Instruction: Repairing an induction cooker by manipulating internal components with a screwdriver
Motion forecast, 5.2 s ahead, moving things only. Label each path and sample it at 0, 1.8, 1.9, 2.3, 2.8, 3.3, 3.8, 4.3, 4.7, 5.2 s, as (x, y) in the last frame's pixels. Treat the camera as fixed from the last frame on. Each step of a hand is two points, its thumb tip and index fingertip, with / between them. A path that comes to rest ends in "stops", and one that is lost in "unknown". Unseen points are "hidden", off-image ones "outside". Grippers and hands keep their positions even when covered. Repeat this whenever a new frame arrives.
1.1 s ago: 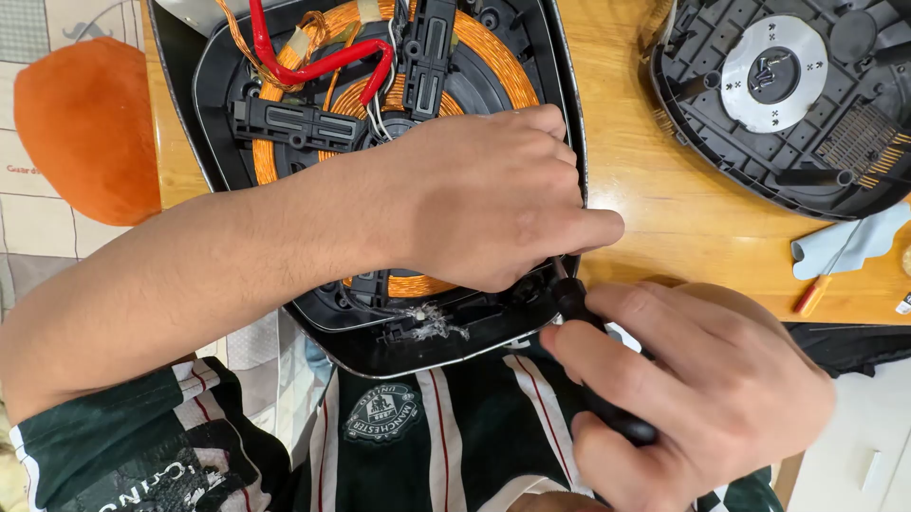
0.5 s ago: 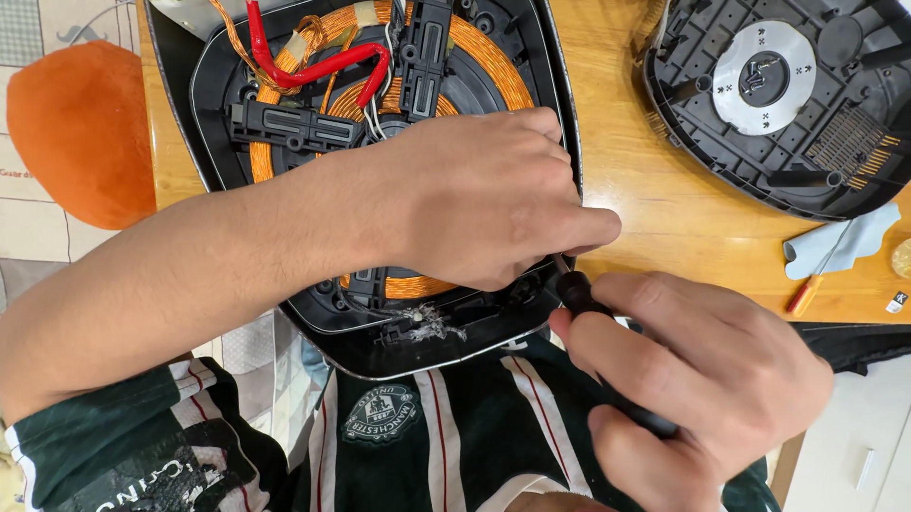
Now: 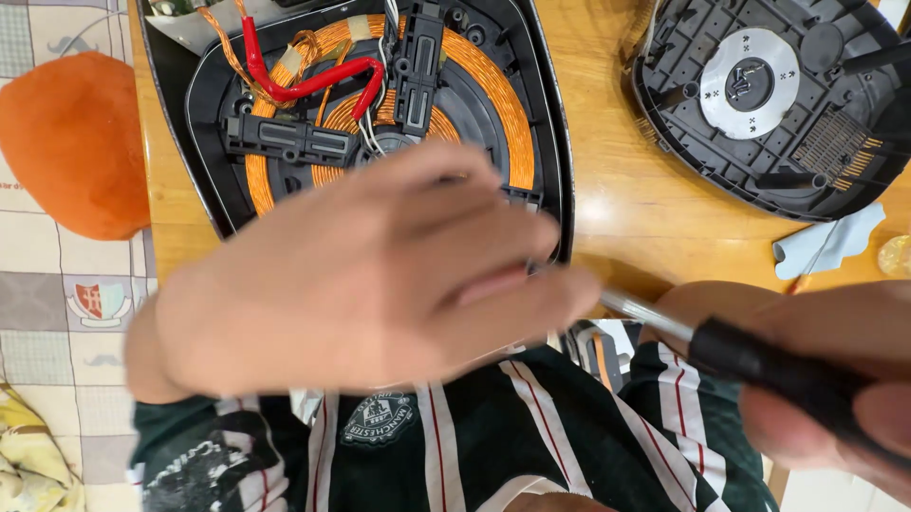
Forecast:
black-handled screwdriver: (754, 363) (826, 61) (828, 58) (761, 134) (521, 406) (426, 404) (442, 412) (432, 418) (353, 466) (364, 452)
open induction cooker body with copper coil: (384, 154) (412, 171) (413, 165) (385, 163) (390, 169) (409, 175) (483, 164) (411, 185) (394, 175) (390, 172)
left hand: (547, 253)/(564, 298) (552, 258)/(524, 280) (552, 249)/(528, 270) (493, 178)/(491, 211) (402, 155)/(412, 192) (390, 148)/(398, 179) (371, 158)/(375, 176) (404, 162)/(410, 196) (424, 159)/(430, 204) (467, 179)/(467, 196)
right hand: (751, 318)/(739, 336) (774, 95)/(792, 80) (782, 81)/(805, 78) (875, 244)/(849, 279) (541, 438)/(568, 454) (430, 435)/(416, 431) (497, 479)/(425, 383) (471, 486)/(421, 412) outside (391, 502)/(360, 491)

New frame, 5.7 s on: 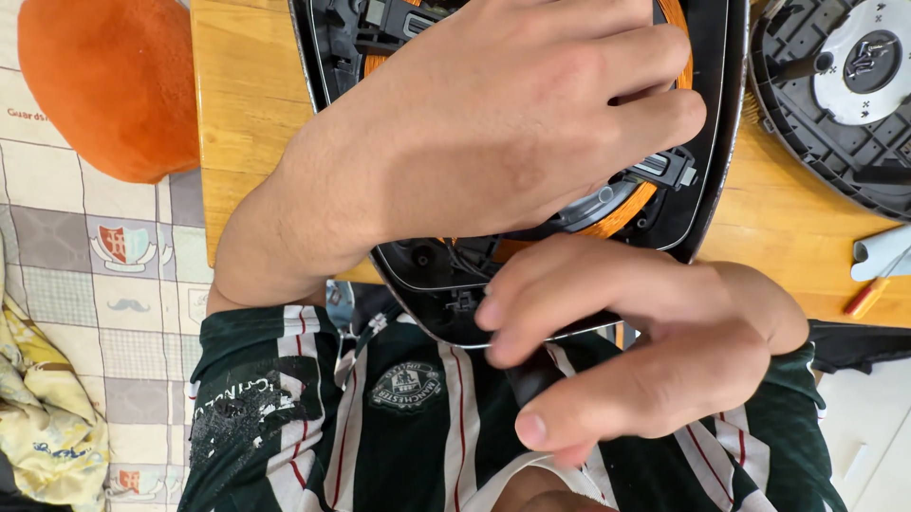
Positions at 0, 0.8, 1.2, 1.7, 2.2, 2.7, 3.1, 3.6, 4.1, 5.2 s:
black-handled screwdriver: (527, 370) (513, 356) (513, 356) (519, 355) (522, 378) (521, 375) (519, 375) (522, 375) (523, 372) (526, 382)
right hand: (554, 425)/(530, 419) (531, 423)/(524, 429) (554, 434)/(521, 416) (536, 422)/(536, 425) (549, 424)/(529, 441) (613, 441)/(523, 432) (566, 435)/(530, 442) (540, 491)/(527, 457) (558, 467)/(527, 462) (550, 504)/(527, 468)

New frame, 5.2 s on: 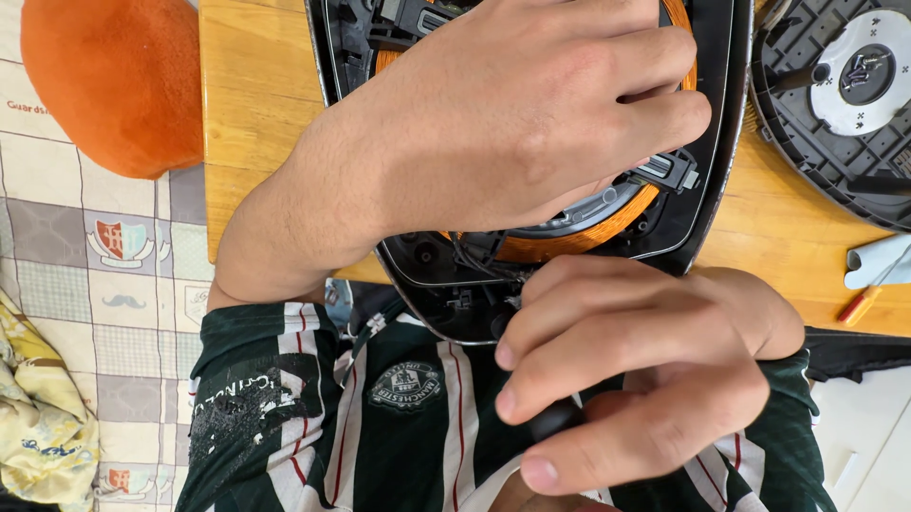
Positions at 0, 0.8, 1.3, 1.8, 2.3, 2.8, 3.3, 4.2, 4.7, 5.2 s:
black-handled screwdriver: (532, 381) (545, 375) (555, 369) (584, 407) (558, 360) (559, 363) (564, 379) (565, 380) (564, 373) (553, 403)
open induction cooker body with copper coil: (534, 85) (529, 83) (531, 86) (520, 98) (526, 91) (530, 90) (529, 86) (529, 87) (530, 88) (527, 112)
left hand: (638, 101)/(642, 117) (629, 112)/(639, 114) (636, 98)/(628, 122) (483, 288)/(483, 290) (470, 320)/(500, 291) (486, 315)/(508, 292) (493, 313)/(509, 285) (487, 307)/(500, 283) (485, 310)/(502, 284) (476, 349)/(490, 313)
right hand: (557, 499)/(532, 465) (526, 401)/(511, 363) (552, 403)/(507, 351) (561, 364)/(559, 380) (542, 371)/(587, 436) (586, 423)/(585, 439) (572, 432)/(592, 421) (564, 430)/(596, 439) (560, 418)/(593, 416) (491, 474)/(569, 398)

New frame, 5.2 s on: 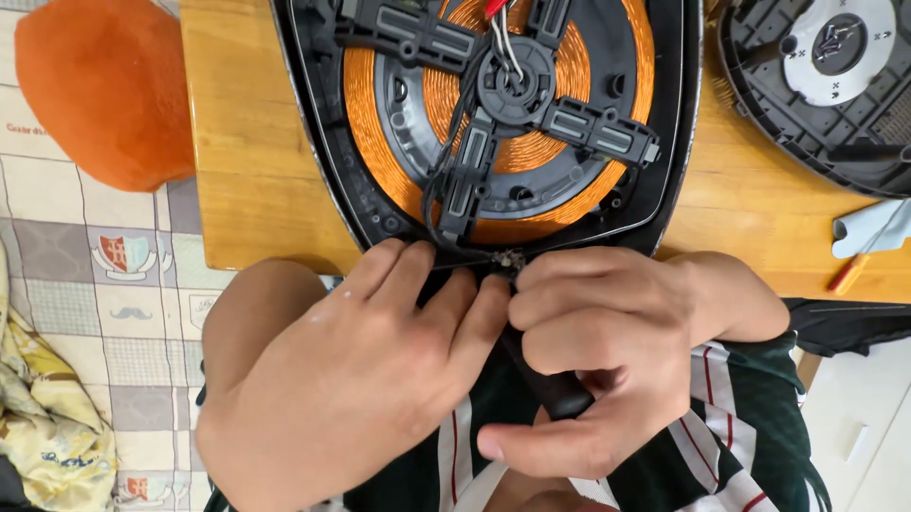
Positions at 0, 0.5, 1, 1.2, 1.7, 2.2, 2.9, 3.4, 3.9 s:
black-handled screwdriver: (541, 370) (522, 354) (525, 346) (524, 346) (518, 346) (525, 351) (514, 344) stops
left hand: (465, 323)/(478, 287) (418, 284)/(421, 298) (411, 274)/(421, 293) (417, 273)/(426, 293) (413, 277)/(437, 283) (413, 278)/(437, 284) (425, 279)/(443, 273) (413, 274)/(419, 296) (422, 276)/(421, 297)
right hand: (484, 443)/(555, 362) (544, 432)/(558, 431) (553, 408)/(567, 424) (614, 411)/(573, 429) (619, 427)/(558, 437) (575, 422)/(557, 438) (565, 422)/(549, 427) (574, 392)/(554, 418) (545, 406)/(549, 411)

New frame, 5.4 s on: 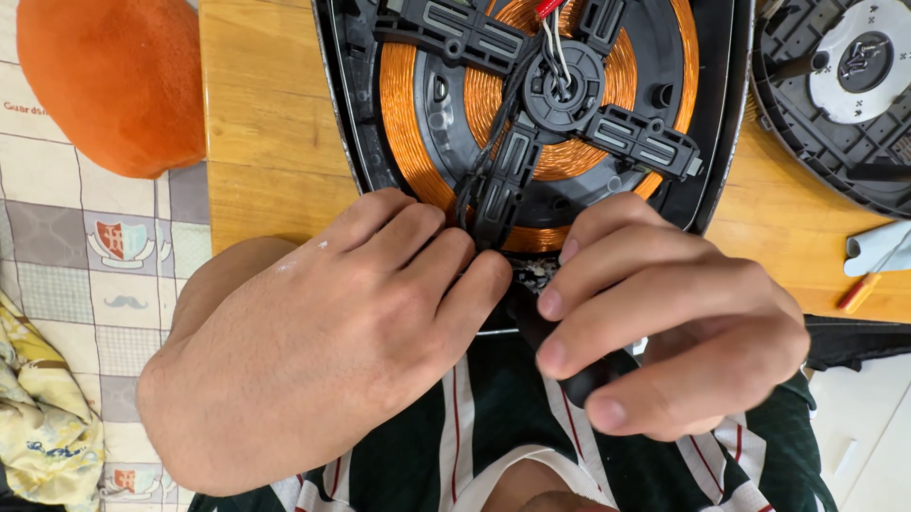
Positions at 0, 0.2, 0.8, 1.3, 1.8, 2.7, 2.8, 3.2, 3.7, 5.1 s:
black-handled screwdriver: (558, 348) (552, 349) (551, 351) (550, 356) (550, 355) (550, 359) (549, 359) (550, 359) (543, 361) (542, 364)
left hand: (442, 281)/(443, 304) (456, 286)/(458, 285) (441, 285)/(442, 302) (436, 281)/(436, 307) (430, 283)/(435, 306) (436, 289)/(441, 309) (436, 289)/(441, 312) (431, 291)/(439, 314) stops
right hand: (621, 414)/(604, 408) (579, 415)/(588, 418) (600, 398)/(593, 420) (619, 444)/(589, 444) (608, 424)/(581, 433) (603, 440)/(597, 452) (606, 438)/(587, 446) (624, 442)/(583, 443) (599, 446)/(574, 443) (575, 447)/(581, 457)

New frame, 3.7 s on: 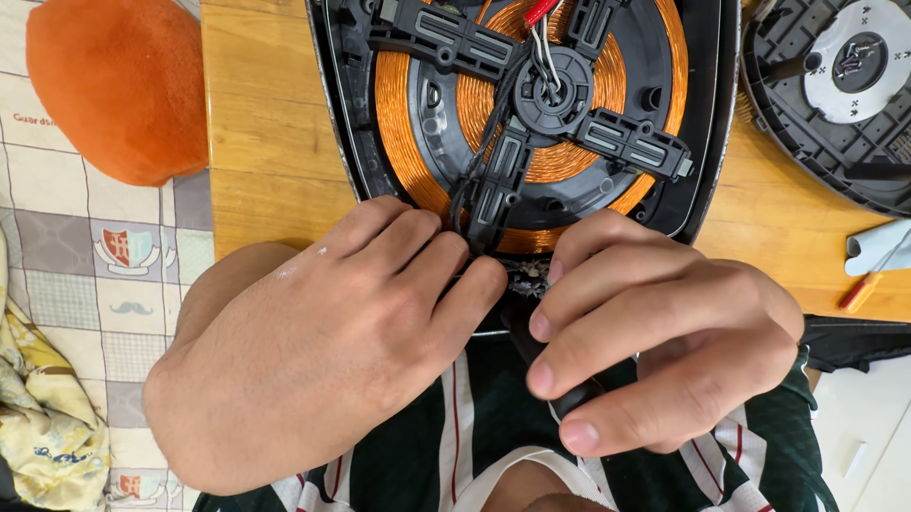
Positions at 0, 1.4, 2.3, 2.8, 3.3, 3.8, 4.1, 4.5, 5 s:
right hand: (599, 439)/(575, 436) (575, 440)/(581, 450) (583, 436)/(575, 447) (585, 443)/(583, 454) (593, 444)/(577, 445) (614, 456)/(582, 459) (580, 462)/(578, 466) (603, 454)/(582, 465) (579, 454)/(583, 461)

